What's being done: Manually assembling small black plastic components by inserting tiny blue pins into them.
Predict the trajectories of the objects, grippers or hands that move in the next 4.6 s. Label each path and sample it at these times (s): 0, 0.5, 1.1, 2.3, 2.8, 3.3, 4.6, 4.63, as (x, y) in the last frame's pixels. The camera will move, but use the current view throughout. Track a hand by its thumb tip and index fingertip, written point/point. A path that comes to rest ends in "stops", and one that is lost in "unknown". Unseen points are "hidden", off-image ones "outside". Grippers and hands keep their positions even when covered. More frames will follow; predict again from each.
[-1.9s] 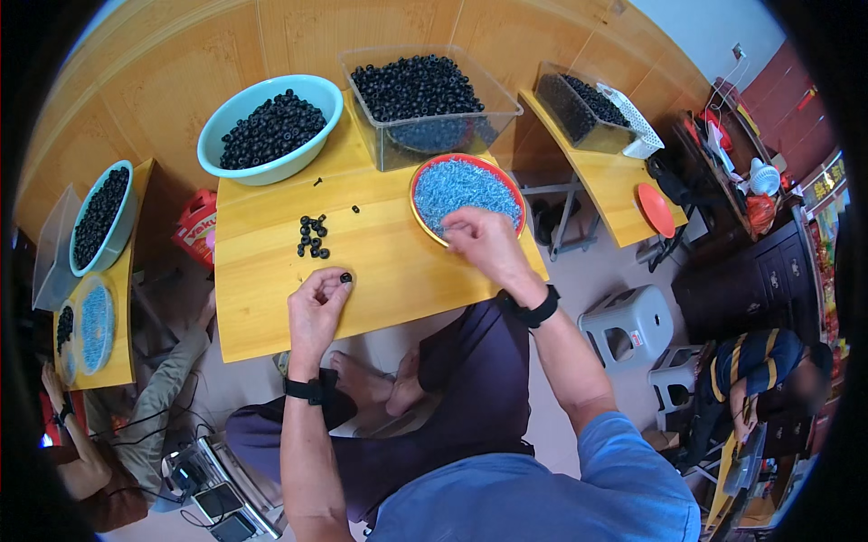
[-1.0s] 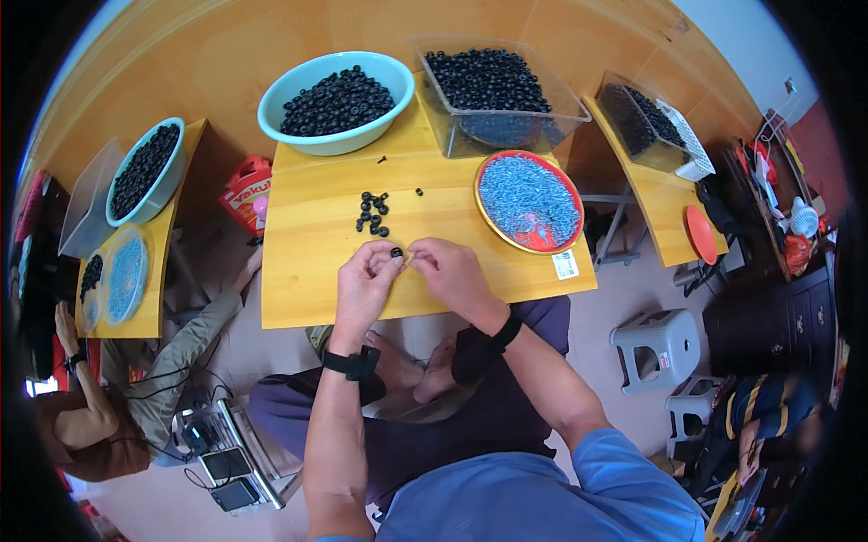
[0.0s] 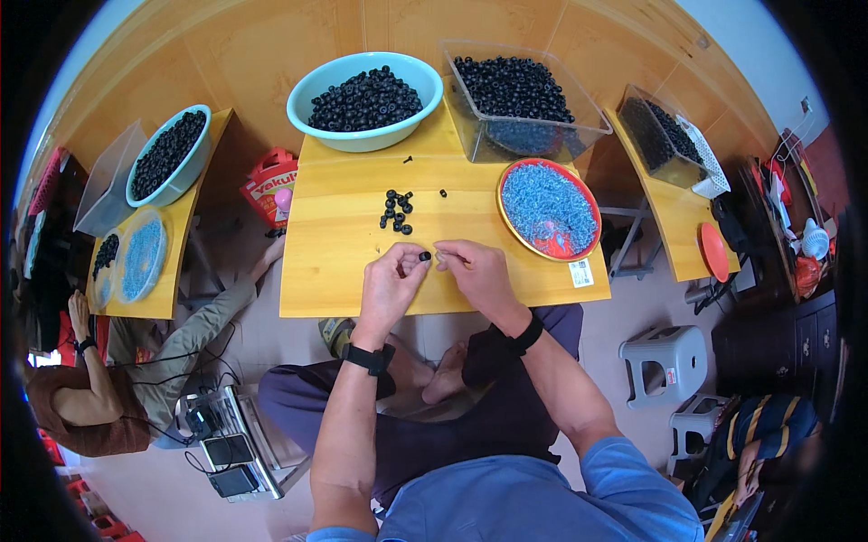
small black plastic peg: (443, 192) (443, 192) hidden (436, 251) (433, 253) stops
right hand: (446, 253)/(443, 248) (441, 254)/(438, 247) (449, 183)/(449, 179) (448, 250)/(440, 240) (440, 254)/(435, 248) (439, 253)/(434, 247) (433, 245)/(434, 237) (433, 245)/(435, 238)

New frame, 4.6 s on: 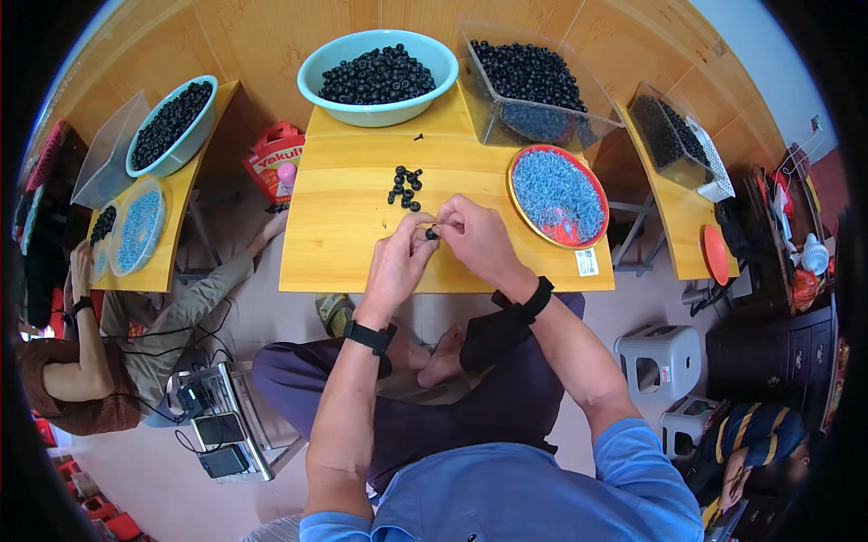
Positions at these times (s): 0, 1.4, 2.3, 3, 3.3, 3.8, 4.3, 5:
black plastic wheel: (416, 184) (416, 184) (416, 184) (416, 184) (416, 184) (423, 202) (428, 220) (432, 228)
left hand: (434, 241)/(427, 224) (439, 249)/(433, 230) (435, 251)/(428, 232) (416, 228)/(413, 224) (417, 224)/(415, 222) (417, 227)/(416, 223) (426, 230)/(423, 219) (429, 236)/(426, 224)
right hand: (441, 224)/(443, 216) (437, 242)/(442, 232) (436, 240)/(441, 235) (449, 155)/(447, 134) (448, 149)/(444, 143) (421, 190)/(428, 185) (433, 222)/(430, 210) (436, 232)/(435, 223)

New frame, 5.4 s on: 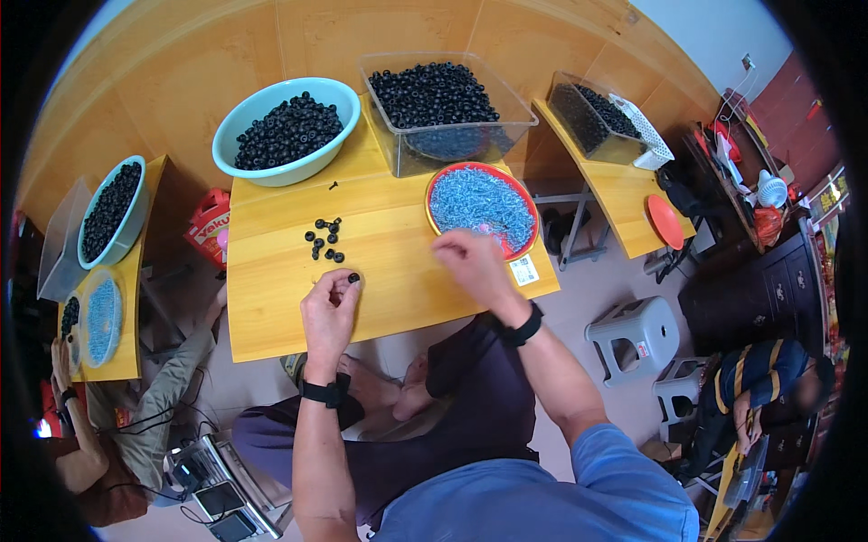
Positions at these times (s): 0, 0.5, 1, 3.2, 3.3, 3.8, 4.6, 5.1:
small black plastic peg: hidden (338, 220) (338, 220) (338, 220) (338, 220) (338, 220) (343, 218) (363, 252)
right hand: (442, 252)/(439, 246) (494, 241)/(486, 241) (501, 230)/(495, 229) (376, 276)/(374, 276) (378, 275)/(375, 273) (375, 279)/(373, 272) (355, 216)/(346, 213) (369, 253)/(366, 243)

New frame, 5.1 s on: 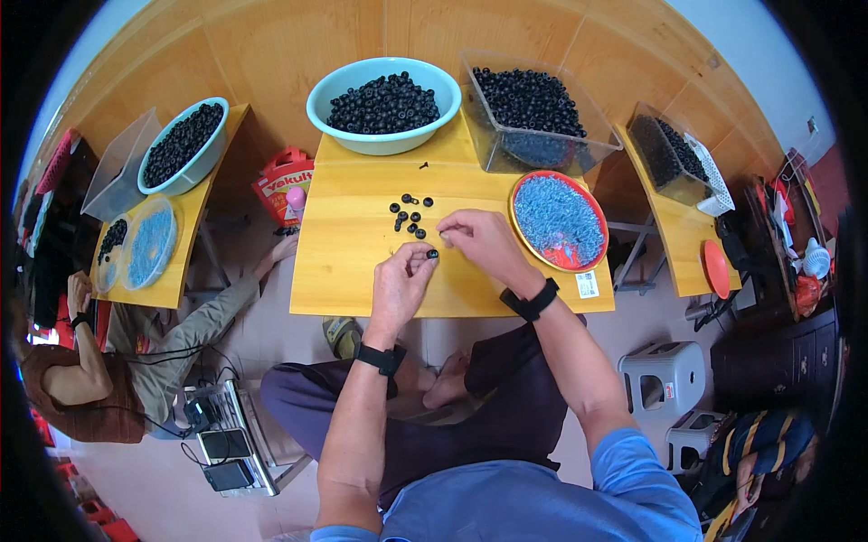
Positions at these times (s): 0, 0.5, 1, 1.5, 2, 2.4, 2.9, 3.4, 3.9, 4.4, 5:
black plastic wheel: (431, 253) (432, 255) (433, 255) (433, 257) (434, 259) (429, 256) (433, 256) (436, 264) (434, 266) (452, 270) hidden
small black plastic peg: (442, 234) (441, 251) (439, 255) (440, 254) hidden hidden hidden hidden hidden hidden hidden
right hand: (448, 236)/(445, 226) (449, 251)/(446, 245) (443, 258)/(441, 251) (446, 255)/(442, 248) (444, 256)/(442, 254) (440, 264)/(433, 255) (441, 253)/(441, 246) (441, 265)/(444, 261) (440, 266)/(442, 262) (454, 261)/(451, 256) (448, 206)/(443, 200)

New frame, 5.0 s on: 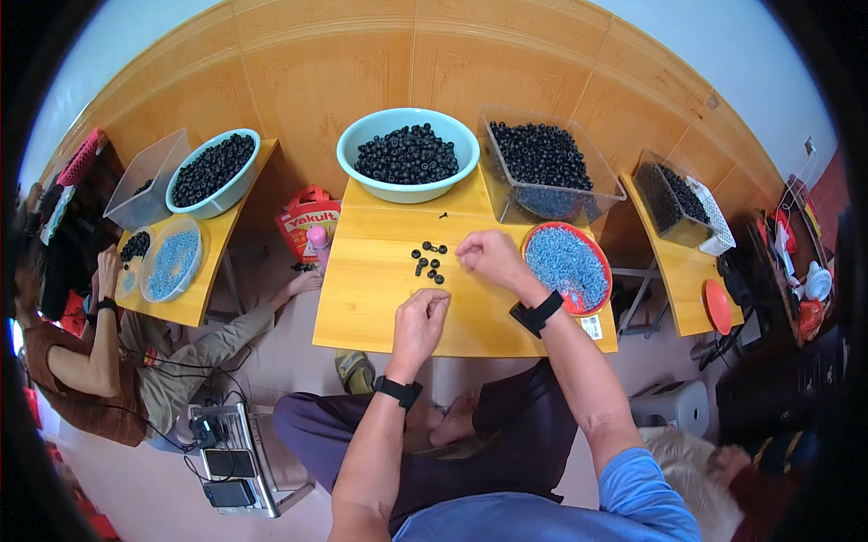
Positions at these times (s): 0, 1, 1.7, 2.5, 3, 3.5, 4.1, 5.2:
black plastic wheel: (439, 279) (445, 296) stops
tiny blue pin: hidden hidden hidden hidden hidden hidden (561, 285) (451, 300)
right hand: (463, 256)/(459, 250) (445, 303)/(446, 293) (569, 289)/(563, 284) (573, 286)/(568, 284) (585, 295)/(579, 294) (577, 302)/(570, 300) (569, 286)/(564, 282) (455, 304)/(458, 297)

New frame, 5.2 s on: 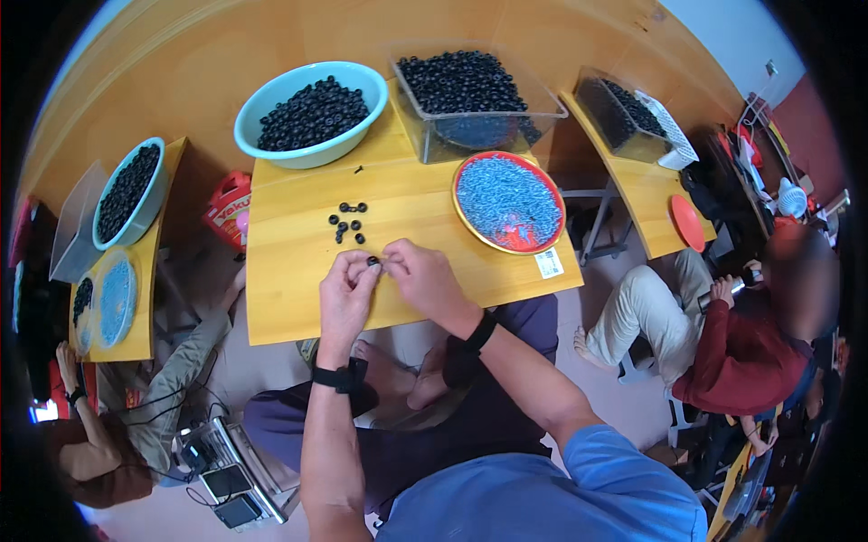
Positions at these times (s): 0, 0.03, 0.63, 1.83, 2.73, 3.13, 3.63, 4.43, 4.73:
small black plastic peg: (354, 209) (354, 209) (354, 209) (354, 209) (387, 244) (384, 255) (384, 257) hidden hidden
left hand: (368, 268)/(362, 260) (370, 268)/(365, 260) (381, 271)/(374, 263) (383, 266)/(377, 258) (381, 264)/(375, 256) (381, 265)/(373, 256) (382, 266)/(375, 257) (386, 270)/(380, 262) (389, 272)/(381, 268)
right hand: (388, 263)/(391, 254) (389, 263)/(391, 254) (394, 260)/(397, 259) (375, 212)/(375, 206) (393, 245)/(386, 237) (389, 255)/(384, 249) (389, 258)/(386, 252) (396, 263)/(390, 256) (396, 262)/(389, 257)

